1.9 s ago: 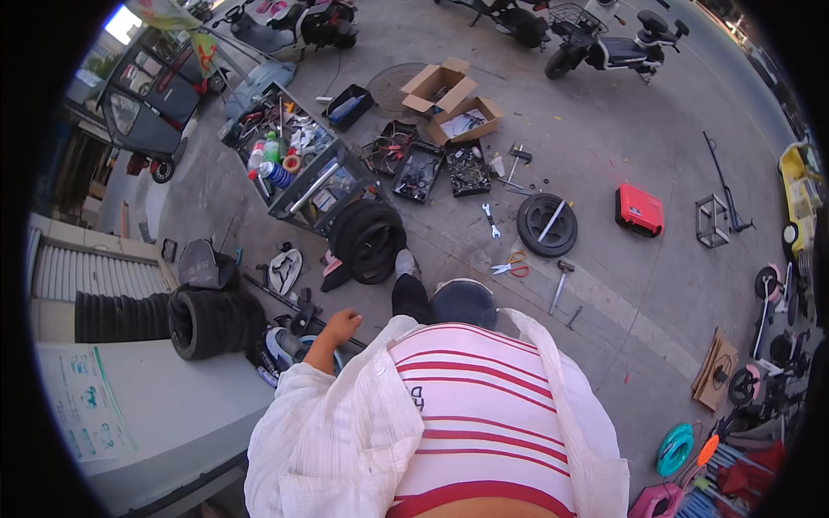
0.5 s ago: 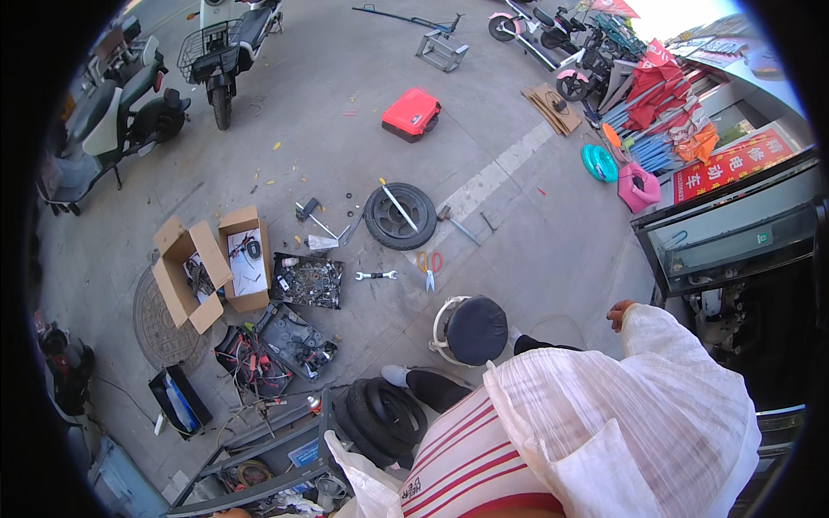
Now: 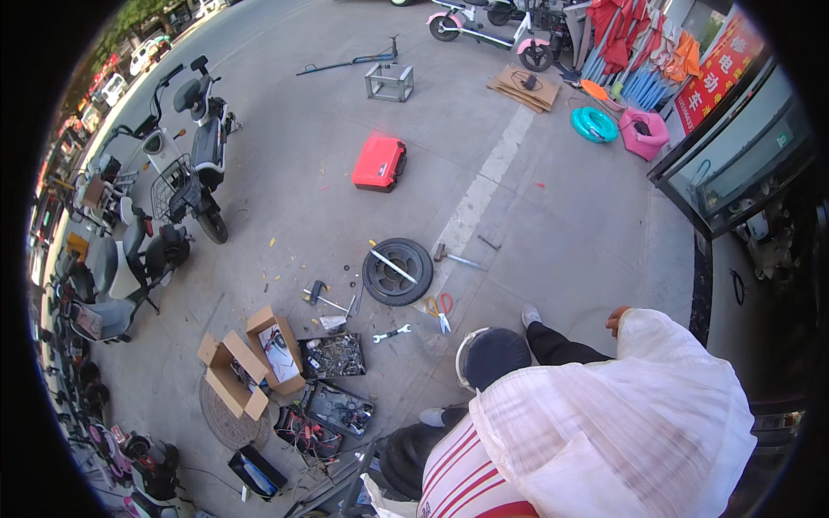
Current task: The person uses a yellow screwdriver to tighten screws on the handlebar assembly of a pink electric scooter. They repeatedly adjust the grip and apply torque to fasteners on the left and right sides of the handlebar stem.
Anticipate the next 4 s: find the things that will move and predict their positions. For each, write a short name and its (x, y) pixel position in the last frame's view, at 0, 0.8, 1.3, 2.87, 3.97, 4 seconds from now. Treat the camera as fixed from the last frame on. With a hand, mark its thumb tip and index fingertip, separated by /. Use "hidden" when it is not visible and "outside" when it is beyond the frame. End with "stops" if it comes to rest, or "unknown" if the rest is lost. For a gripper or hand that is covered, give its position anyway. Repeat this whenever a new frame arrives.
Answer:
yellow T-handle screwdriver: hidden (475, 178) hidden hidden (428, 6) (435, 2)
left hand: (404, 434)/(398, 434) (485, 176)/(481, 179) (517, 206)/(511, 210) (400, 83)/(397, 88) (432, 7)/(431, 9) (438, 2)/(438, 4)
right hand: (606, 325)/(608, 326) (638, 348)/(633, 351) (646, 267)/(643, 272) outside outside outside

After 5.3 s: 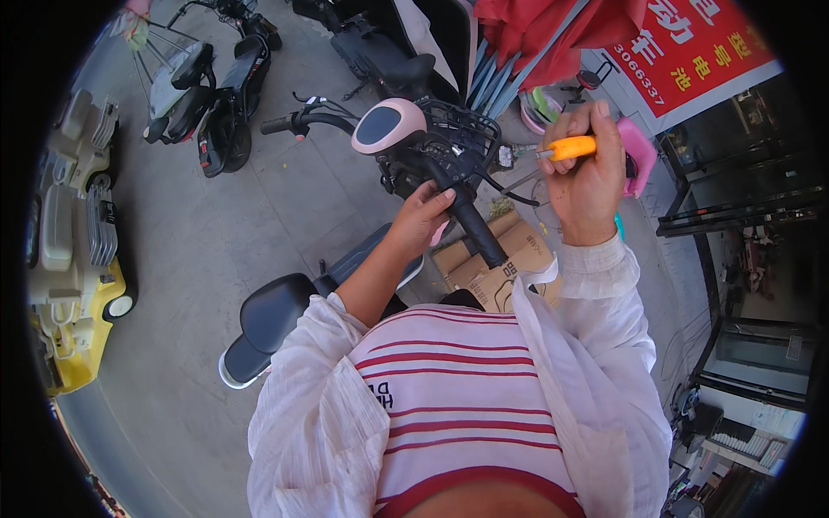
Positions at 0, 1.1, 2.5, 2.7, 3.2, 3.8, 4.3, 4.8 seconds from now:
yellow T-handle screwdriver: (567, 149) (457, 129) (473, 133) (473, 126) (474, 134) (467, 139) (456, 144) (441, 220)
pink and white electric scooter: (404, 175) (404, 187) (404, 179) (402, 176) (400, 176) (400, 175) (392, 184) (382, 200)
left hand: (451, 191)/(456, 183) (449, 197)/(454, 182) (480, 192)/(476, 176) (479, 189)/(475, 174) (471, 201)/(463, 185) (468, 202)/(463, 186) (454, 224)/(450, 209) (432, 259)/(432, 241)
right hand: (604, 103)/(577, 131) (460, 76)/(456, 113) (439, 155)/(460, 104) (444, 151)/(456, 100) (471, 163)/(456, 97) (464, 158)/(459, 106) (460, 96)/(454, 169) (420, 181)/(429, 229)

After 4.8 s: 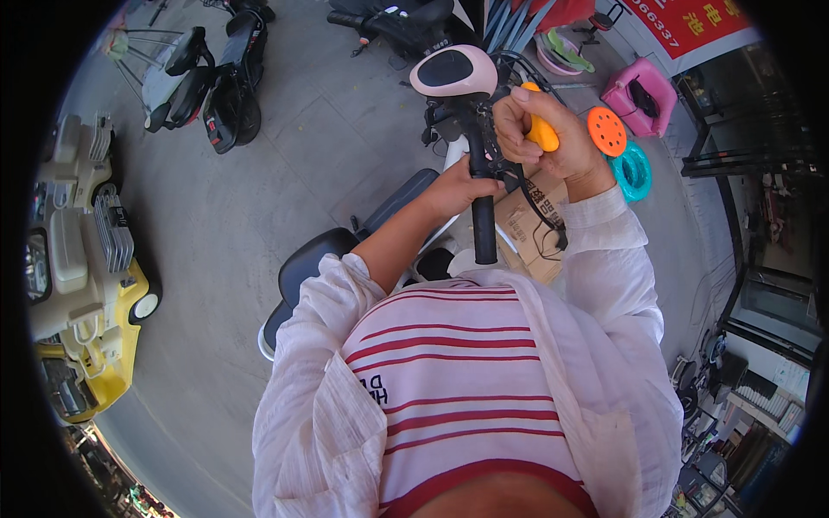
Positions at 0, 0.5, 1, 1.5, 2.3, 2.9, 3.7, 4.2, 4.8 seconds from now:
yellow T-handle screwdriver: (540, 129) (556, 110) (598, 156) (622, 181) (590, 156) (593, 140) (640, 193) (653, 189) (615, 134)
pink and white electric scooter: (451, 123) (499, 93) (558, 108) (519, 128) (449, 85) (439, 87) (467, 136) stops
left hand: (503, 185)/(498, 168) (487, 160)/(477, 152) (322, 120)/(312, 114) (354, 70)/(357, 38) (364, 66)/(359, 55) (358, 67)/(350, 56) (369, 65)/(366, 51) (380, 50)/(400, 29) (410, 44)/(403, 41)
right hand: (517, 89)/(525, 141) (530, 68)/(529, 119) (581, 114)/(571, 162) (619, 176)/(603, 206) (576, 148)/(583, 138) (580, 155)/(615, 111) (632, 182)/(651, 169) (673, 194)/(673, 162) (612, 120)/(622, 114)

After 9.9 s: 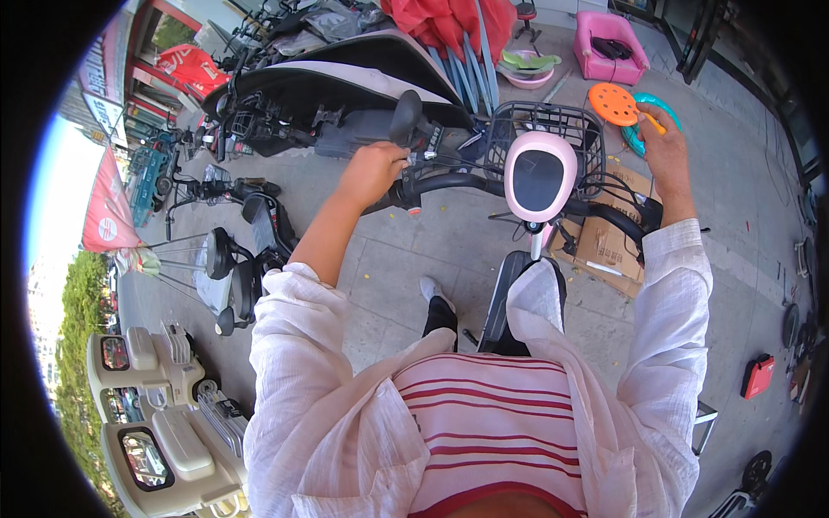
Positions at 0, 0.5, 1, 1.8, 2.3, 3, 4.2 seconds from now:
left hand: (403, 161)/(406, 153) (402, 158)/(404, 154) (402, 158)/(406, 152) (403, 158)/(407, 149) (405, 151)/(406, 148) (402, 161)/(398, 151) (380, 160)/(387, 168)

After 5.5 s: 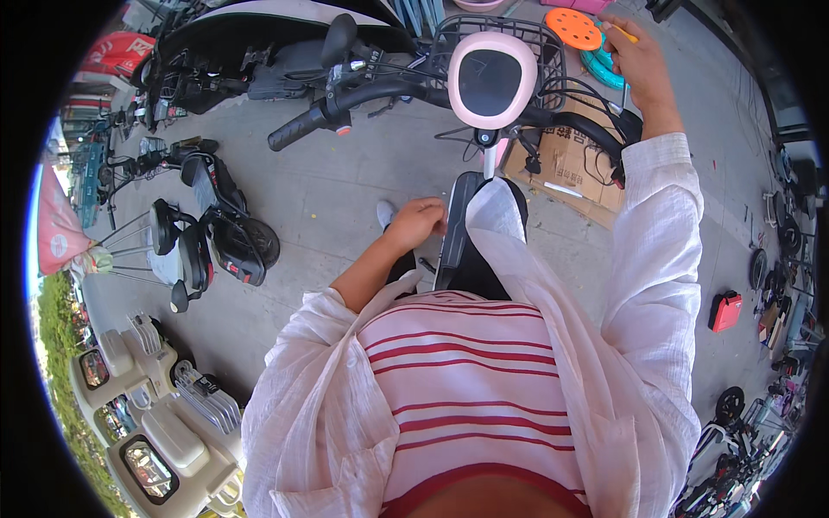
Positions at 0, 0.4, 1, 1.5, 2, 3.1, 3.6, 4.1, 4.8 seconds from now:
yellow T-handle screwdriver: (626, 34) (618, 38) (616, 39) (615, 38) (612, 35) (608, 35) (612, 40) outside (314, 24)
left hand: (445, 210)/(442, 224) (314, 84)/(313, 77) (328, 74)/(327, 69) (328, 80)/(327, 75) (327, 79)/(327, 73) (351, 88)/(333, 65) (338, 60)/(336, 78) (343, 60)/(356, 60) (329, 85)/(337, 66)
right hand: (607, 25)/(598, 19) (599, 29)/(594, 23) (600, 33)/(593, 24) (599, 33)/(593, 24) (597, 31)/(592, 24) (591, 28)/(586, 25) (594, 34)/(590, 28) outside (301, 42)/(299, 24)

